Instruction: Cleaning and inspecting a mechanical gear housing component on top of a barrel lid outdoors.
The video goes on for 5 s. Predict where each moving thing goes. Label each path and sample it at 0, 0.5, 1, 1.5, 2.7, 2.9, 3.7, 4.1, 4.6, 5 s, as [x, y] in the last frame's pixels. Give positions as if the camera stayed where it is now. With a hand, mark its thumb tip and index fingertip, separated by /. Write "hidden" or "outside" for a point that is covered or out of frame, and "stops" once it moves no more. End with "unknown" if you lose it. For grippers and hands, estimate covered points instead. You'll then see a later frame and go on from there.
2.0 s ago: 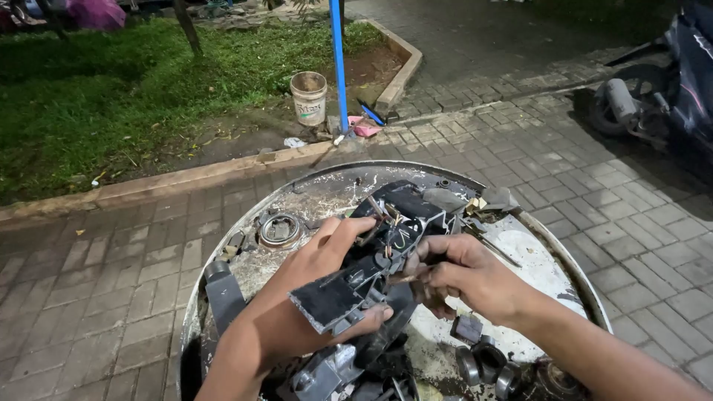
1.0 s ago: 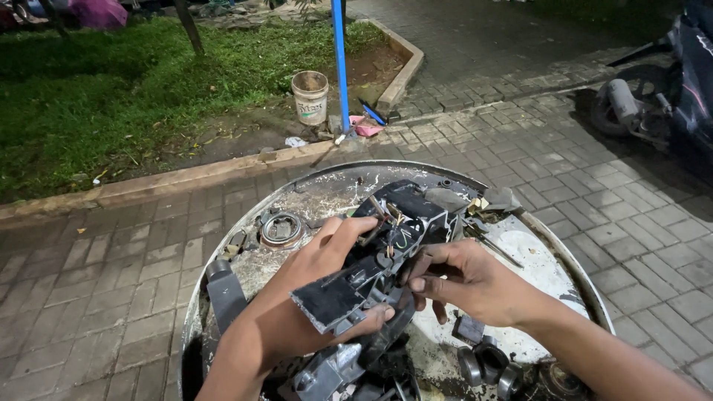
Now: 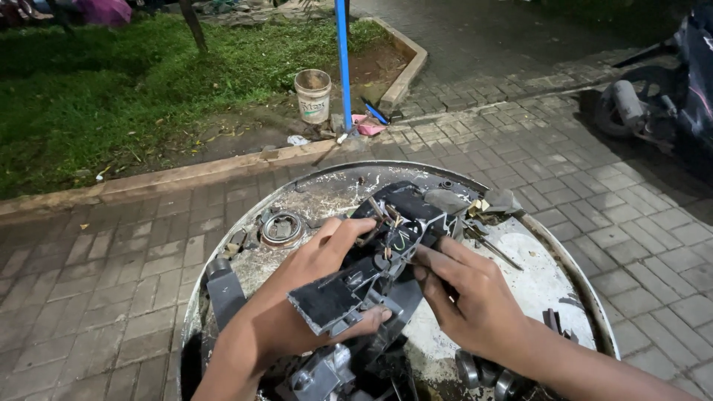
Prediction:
small folded piece of brown sandpaper: [417, 262] [406, 276] [404, 275] [421, 268] [417, 268] [414, 267] [415, 265] [417, 260] [418, 265] [422, 267]
right hand: [424, 274]/[409, 257] [409, 285]/[402, 278] [407, 277]/[402, 276] [402, 274]/[413, 279] [408, 274]/[420, 288] [405, 269]/[421, 287] [402, 270]/[415, 289] [405, 268]/[409, 277] [401, 276]/[405, 285] [407, 277]/[408, 284]

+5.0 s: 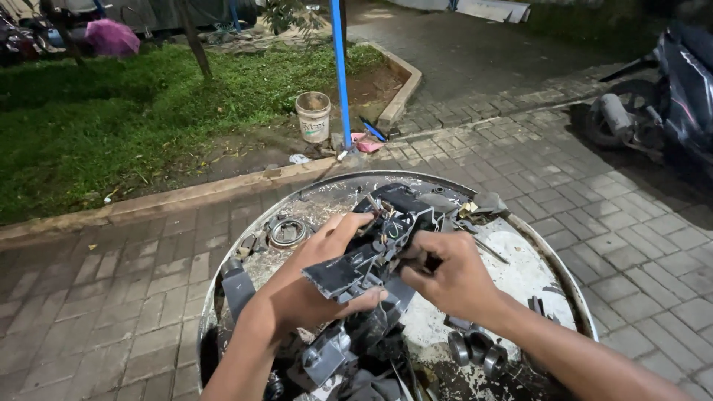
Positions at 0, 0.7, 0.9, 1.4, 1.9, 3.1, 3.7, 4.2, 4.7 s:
small folded piece of brown sandpaper: [414, 260] [400, 268] [398, 267] [409, 264] stops
right hand: [402, 269]/[402, 275] [402, 272]/[392, 264] [402, 269]/[392, 266] [396, 270]/[390, 270] [399, 264]/[396, 274] [396, 267]/[397, 278] [399, 265]/[407, 280] [401, 261]/[414, 278] [395, 267]/[396, 275]

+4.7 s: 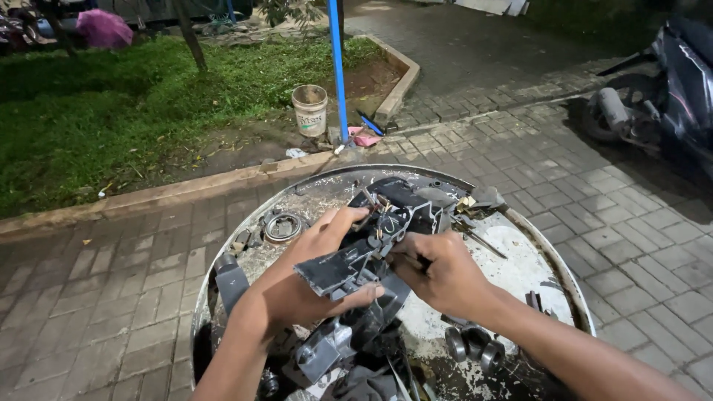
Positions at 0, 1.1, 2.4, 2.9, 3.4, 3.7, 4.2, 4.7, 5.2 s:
right hand: [392, 261]/[393, 270] [397, 252]/[412, 268] [396, 255]/[410, 271] [397, 256]/[401, 273] [394, 259]/[389, 268] [396, 261]/[395, 273] [415, 256]/[412, 264] [401, 255]/[394, 255] [401, 262]/[402, 268]

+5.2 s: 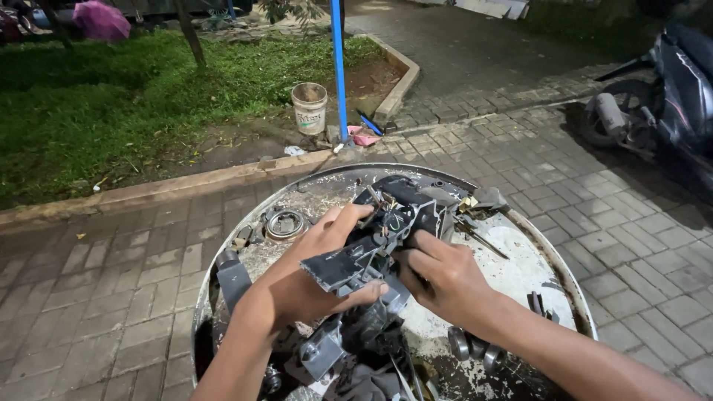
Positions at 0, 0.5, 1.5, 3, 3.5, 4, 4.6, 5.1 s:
small folded piece of brown sandpaper: [403, 262] [403, 262] [402, 262] [403, 259] [407, 262] [414, 257] [403, 261] [406, 276]
right hand: [406, 260]/[407, 266] [403, 267]/[392, 254] [415, 268]/[391, 256] [405, 260]/[389, 252] [404, 263]/[402, 273] [405, 265]/[405, 267] [422, 273]/[407, 262] [418, 271]/[409, 274]

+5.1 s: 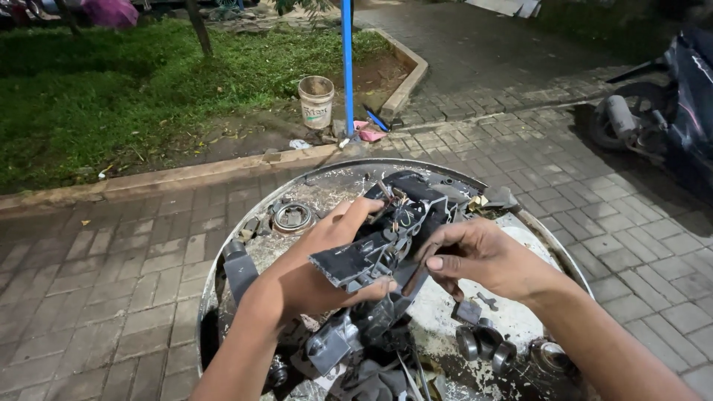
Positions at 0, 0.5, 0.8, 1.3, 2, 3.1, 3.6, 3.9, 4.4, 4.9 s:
black plastic housing with wires: [388, 233] [387, 232] [387, 231] [386, 232] [396, 230] [404, 231] stops
small folded piece of brown sandpaper: [418, 273] [424, 271] [422, 267] [413, 250] [413, 249] hidden hidden hidden hidden hidden
left hand: [395, 290]/[385, 211] [392, 289]/[384, 209] [392, 290]/[384, 208] [394, 289]/[385, 208] [403, 287]/[394, 204] [406, 279]/[402, 205] [408, 280]/[401, 203] [401, 280]/[400, 206] [407, 281]/[398, 198] [408, 281]/[400, 199]
right hand: [430, 268]/[421, 270] [422, 255]/[420, 269] [421, 251]/[422, 264] [407, 255]/[412, 240] [412, 251]/[414, 262] [412, 278]/[413, 270] [419, 276]/[411, 264] [424, 270]/[413, 271] [418, 271]/[410, 262] [423, 283]/[411, 267]

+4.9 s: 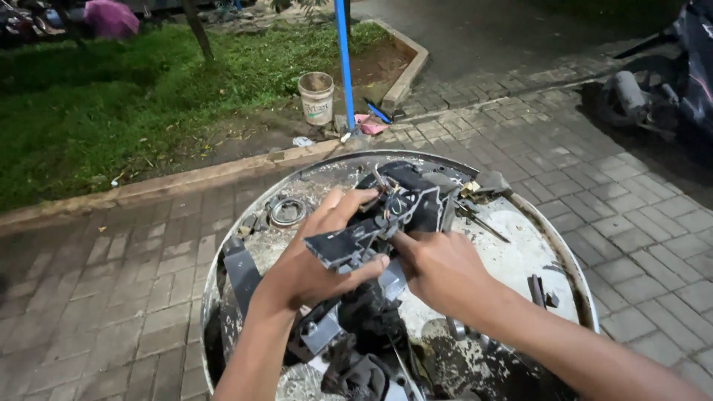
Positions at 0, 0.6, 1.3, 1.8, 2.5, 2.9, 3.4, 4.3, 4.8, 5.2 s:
right hand: [414, 269]/[402, 254] [425, 282]/[412, 253] [430, 248]/[408, 231] [417, 259]/[423, 257] [419, 238]/[415, 242] [408, 239]/[426, 237] [396, 235]/[425, 231] [420, 245]/[421, 251] [409, 234]/[408, 231] [409, 240]/[405, 234]

